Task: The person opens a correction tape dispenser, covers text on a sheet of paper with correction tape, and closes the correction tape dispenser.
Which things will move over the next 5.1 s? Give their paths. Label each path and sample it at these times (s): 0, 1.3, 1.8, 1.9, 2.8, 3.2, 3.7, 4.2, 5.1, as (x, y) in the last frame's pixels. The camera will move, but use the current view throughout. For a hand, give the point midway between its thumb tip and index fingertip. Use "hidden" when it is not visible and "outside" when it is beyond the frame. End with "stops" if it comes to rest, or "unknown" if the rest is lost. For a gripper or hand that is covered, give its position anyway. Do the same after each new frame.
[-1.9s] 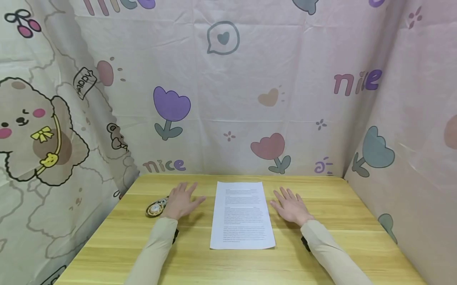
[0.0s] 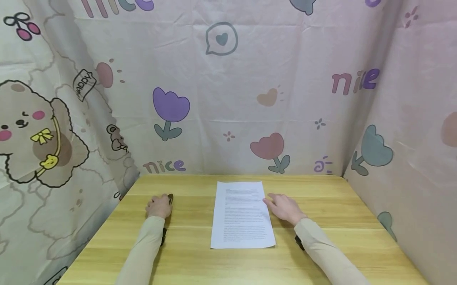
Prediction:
correction tape dispenser: (164, 203) (202, 200) (212, 202) (215, 203) (238, 199) (245, 195) stops
small dark dispenser cap: (171, 196) (202, 186) (208, 185) (210, 186) (225, 192) (229, 193) (229, 197) (221, 195) hidden
left hand: (161, 203) (200, 188) (208, 188) (210, 188) (227, 193) (230, 193) (230, 198) (222, 194) (188, 207)
right hand: (263, 198) (252, 204) (246, 205) (244, 206) (237, 201) (239, 195) (238, 196) (240, 194) (240, 202)

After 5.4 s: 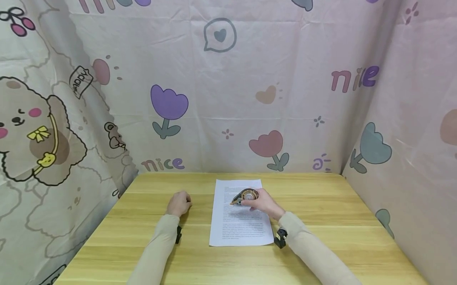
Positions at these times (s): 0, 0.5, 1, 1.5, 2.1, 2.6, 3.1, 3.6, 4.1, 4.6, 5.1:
correction tape dispenser: (246, 197) (245, 199) (245, 204) (246, 205) (244, 208) (242, 209) stops
left hand: (185, 205) (187, 200) (213, 204) (221, 218) (223, 222) stops
right hand: (237, 202) (237, 207) (238, 212) (239, 213) (236, 215) stops

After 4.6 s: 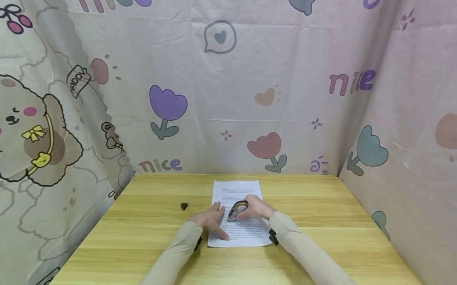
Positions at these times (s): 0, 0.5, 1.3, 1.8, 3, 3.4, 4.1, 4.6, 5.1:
correction tape dispenser: (239, 210) (238, 209) (238, 209) (240, 209) (243, 209) (243, 209) (246, 209) stops
right hand: (235, 218) (235, 218) (235, 217) (236, 217) (239, 217) (241, 217) (242, 218) stops

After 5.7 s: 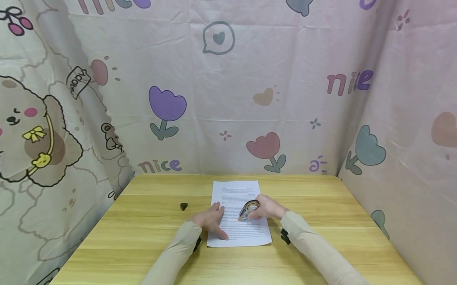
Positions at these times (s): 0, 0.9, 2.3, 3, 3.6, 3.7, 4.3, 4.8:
right hand: (245, 217) (247, 217) (249, 217) (252, 216) stops

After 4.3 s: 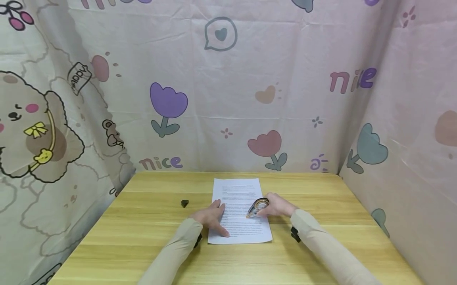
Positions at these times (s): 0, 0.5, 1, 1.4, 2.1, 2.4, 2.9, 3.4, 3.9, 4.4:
correction tape dispenser: (258, 207) (258, 207) (259, 207) (260, 207) (261, 206) (262, 207) (263, 206) (264, 206) (264, 204) (261, 197)

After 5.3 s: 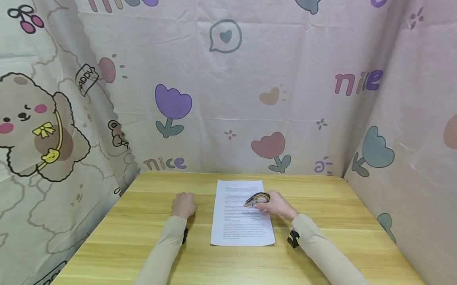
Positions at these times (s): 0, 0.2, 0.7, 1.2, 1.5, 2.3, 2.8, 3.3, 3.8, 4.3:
correction tape dispenser: (258, 199) (257, 199) (256, 198) (254, 198) (253, 198) (248, 197) (246, 197) (243, 198) (241, 199) (233, 204)
small dark dispenser cap: hidden hidden hidden (197, 197) (204, 197) (221, 199) (225, 199) (225, 200) (224, 199) (226, 191)
left hand: (187, 208) (185, 207) (187, 205) (196, 201) (205, 199) (222, 204) (228, 203) (229, 205) (228, 204) (226, 197)
right hand: (251, 208) (249, 207) (248, 206) (248, 206) (246, 205) (241, 203) (239, 202) (236, 205) stops

